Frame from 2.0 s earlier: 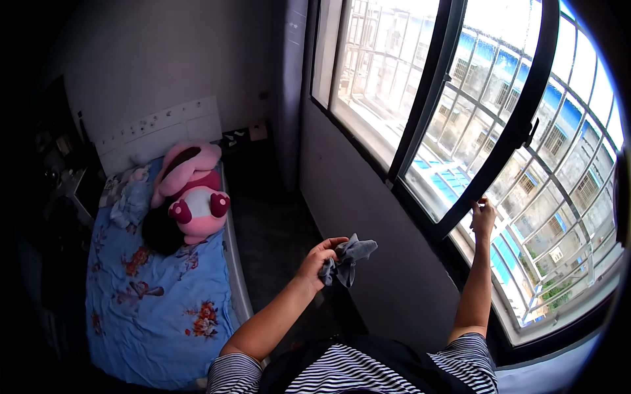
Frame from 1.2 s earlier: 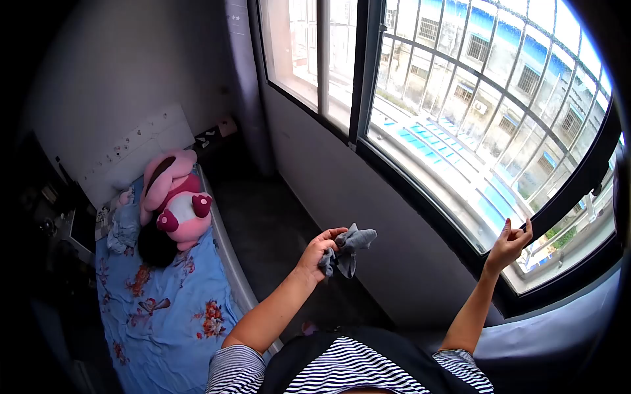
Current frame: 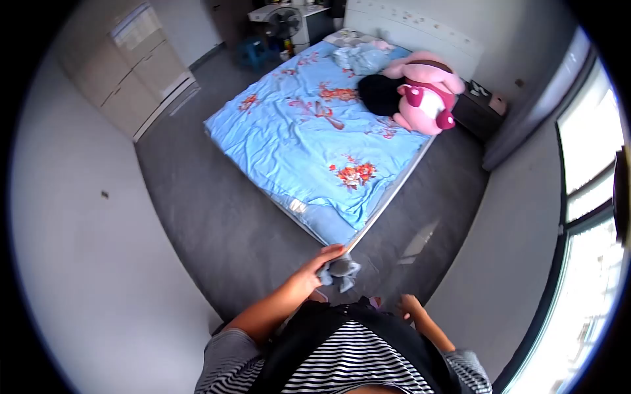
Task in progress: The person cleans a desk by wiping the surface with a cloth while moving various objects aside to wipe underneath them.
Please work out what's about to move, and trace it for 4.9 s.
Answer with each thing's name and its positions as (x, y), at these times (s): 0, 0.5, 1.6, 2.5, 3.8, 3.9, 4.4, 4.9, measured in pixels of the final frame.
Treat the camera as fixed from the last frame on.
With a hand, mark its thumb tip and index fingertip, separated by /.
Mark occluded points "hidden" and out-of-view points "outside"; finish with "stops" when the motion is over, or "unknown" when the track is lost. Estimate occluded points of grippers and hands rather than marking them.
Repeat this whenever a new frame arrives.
gray cleaning cloth: (340, 272) (197, 253) (139, 151) (134, 99) (171, 44) (173, 43) (189, 36) (202, 34)
left hand: (339, 248)/(343, 252) (188, 240)/(189, 240) (140, 150)/(144, 144) (132, 105)/(137, 103) (169, 44)/(171, 43) (172, 43)/(173, 41) (164, 17)/(166, 18) (173, 10)/(174, 12)
right hand: (396, 305)/(399, 305) (287, 250)/(293, 254) (132, 152)/(131, 144) (132, 100)/(133, 98) (171, 44)/(172, 45) (174, 43)/(174, 43) (192, 32)/(189, 33) (204, 32)/(201, 34)

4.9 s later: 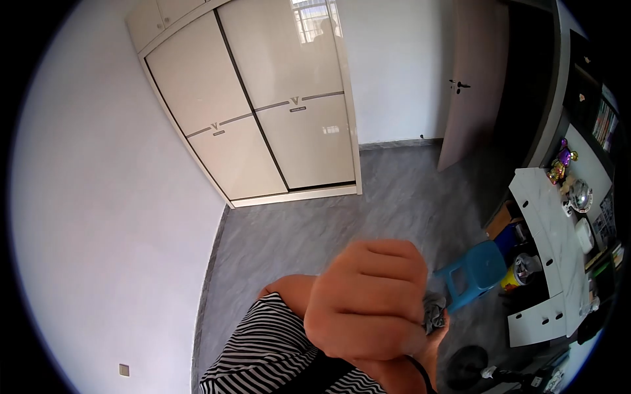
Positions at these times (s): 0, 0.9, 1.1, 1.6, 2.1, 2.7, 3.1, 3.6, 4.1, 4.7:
gray cleaning cloth: (434, 314) (457, 253) (477, 268) (528, 291) (533, 329) (560, 319) (575, 328) (577, 327) (577, 327) (574, 278)
clear bottle with white lid: hidden hidden (589, 308) (589, 308) (589, 308) (589, 308) (589, 308) (589, 308) (590, 306) (590, 271)
left hand: (417, 391)/(418, 331) (455, 155)/(457, 158) (479, 165)/(488, 170) (532, 244)/(518, 265) (548, 297)/(544, 302) (577, 297)/(572, 299) (584, 301)/(578, 300) unknown
right hand: (444, 310)/(434, 299) (470, 255)/(462, 244) (490, 273)/(486, 259) (537, 303)/(538, 284) (539, 337)/(540, 325) (564, 324)/(564, 318) (579, 328)/(578, 328) (575, 321)/(580, 325) (575, 322)/(580, 325) (571, 274)/(574, 274)

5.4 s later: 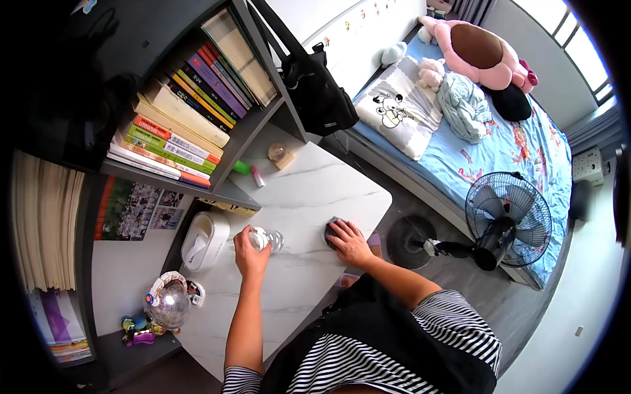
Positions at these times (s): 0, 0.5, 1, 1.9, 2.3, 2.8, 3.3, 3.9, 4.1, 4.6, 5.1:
gray cleaning cloth: (335, 232) (345, 207) (342, 189) (306, 152) (318, 179) (317, 176) (316, 176) (290, 153) (285, 148) hidden hidden
glass ball on wooden base: (281, 155) (281, 155) (281, 155) (281, 155) (281, 155) (281, 150) (280, 159) (293, 202) (296, 211) stops
left hand: (268, 245)/(248, 226) (296, 251)/(284, 228) (322, 258)/(306, 232) (330, 256)/(308, 230) (308, 205)/(285, 191) (294, 148)/(266, 146) (289, 161)/(263, 153) (303, 204)/(280, 194) (306, 212)/(283, 202) stops
right hand: (339, 249)/(330, 236) (345, 224)/(340, 207) (348, 203)/(338, 188) (309, 162)/(303, 146) (324, 192)/(313, 178) (323, 190)/(313, 177) (323, 190)/(313, 177) (293, 166)/(285, 153) (280, 157)/(276, 146) (265, 153)/(258, 145) (267, 146)/(261, 137)

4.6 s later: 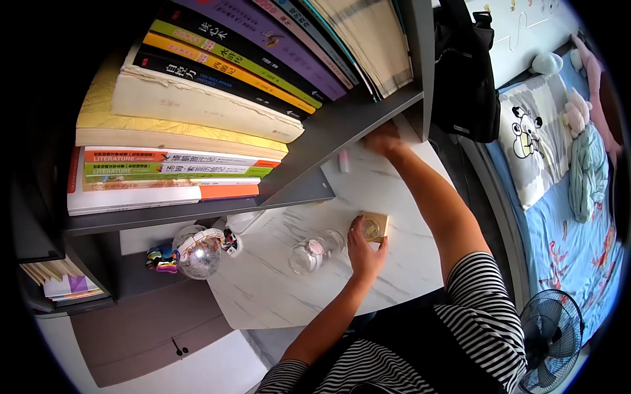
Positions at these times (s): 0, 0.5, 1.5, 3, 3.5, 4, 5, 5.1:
glass ball on wooden base: (372, 228) (372, 227) (377, 249) (377, 249) (377, 249) (376, 228) (385, 152) (385, 146)
left hand: (385, 238)/(362, 217) (383, 237)/(362, 215) (387, 262)/(370, 238) (386, 262)/(371, 238) (385, 261)/(370, 237) (394, 241)/(359, 213) (393, 118)/(373, 112) (394, 120)/(369, 113)
right hand: (363, 132)/(357, 117) (368, 121)/(365, 105) (368, 113)/(368, 98) (354, 149)/(346, 137) (322, 154)/(314, 146) (352, 195)/(342, 190) (351, 212)/(347, 191) (348, 209)/(345, 191)

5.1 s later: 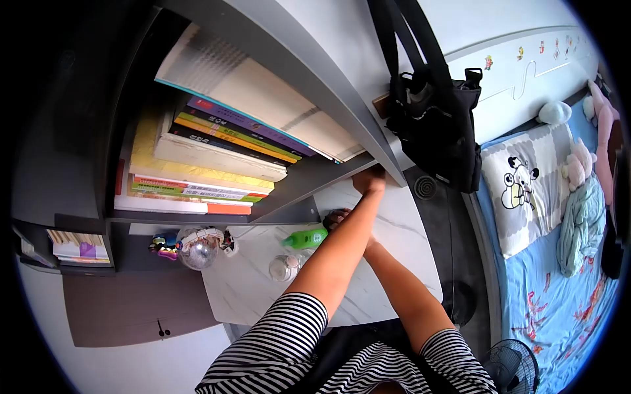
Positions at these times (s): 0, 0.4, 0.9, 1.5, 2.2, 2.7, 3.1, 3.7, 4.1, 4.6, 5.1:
gray cleaning cloth: (334, 219) (333, 221) (335, 221) (337, 236) (338, 236) (336, 243) (333, 239) (321, 198) (317, 220) (268, 231) (290, 226)
glass ball on wooden base: (364, 187) (371, 167) stops
green plastic bottle: (307, 238) (307, 238) (316, 240) (334, 198) (349, 174) stops
small pink and white tube: (341, 250) (341, 250) (341, 250) (341, 250) (341, 250) (341, 250) (349, 286) (344, 283) stops
left hand: (382, 163)/(361, 153) (384, 227)/(378, 201) (298, 243)/(302, 236) (315, 203)/(318, 195) (328, 169)/(336, 158) (339, 207)/(353, 184) (341, 305)/(344, 286) (339, 307)/(336, 283) (342, 314)/(338, 286) (350, 313)/(347, 286) (346, 317)/(339, 284)
right hand: (330, 235)/(330, 218) (335, 234)/(331, 223) (337, 237)/(331, 224) (339, 253)/(334, 240) (339, 254)/(334, 241) (338, 260)/(333, 247) (339, 249)/(333, 238) (321, 196)/(318, 186) (321, 224)/(314, 210) (273, 235)/(266, 215) (295, 236)/(287, 215)

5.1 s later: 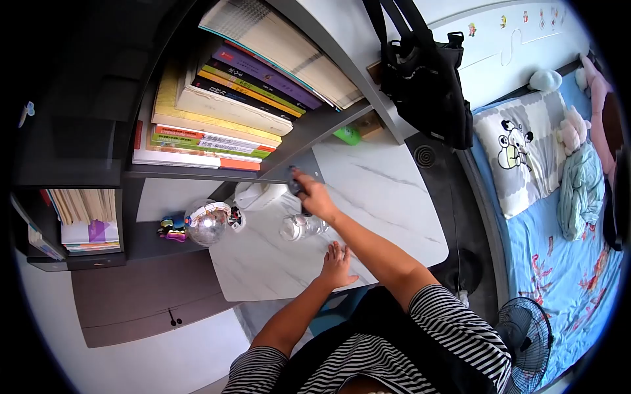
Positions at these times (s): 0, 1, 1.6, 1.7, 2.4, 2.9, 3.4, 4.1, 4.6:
gray cleaning cloth: (297, 185) (292, 181) (291, 184) (284, 186) (248, 192) (267, 207) (274, 210) (261, 212) (263, 216)
right hand: (301, 195)/(293, 174) (300, 191)/(286, 173) (295, 190)/(283, 171) (289, 192)/(276, 175) (265, 200)/(247, 180) (275, 208)/(255, 189) (279, 209)/(263, 182) (266, 211)/(250, 178) (267, 214)/(255, 176)

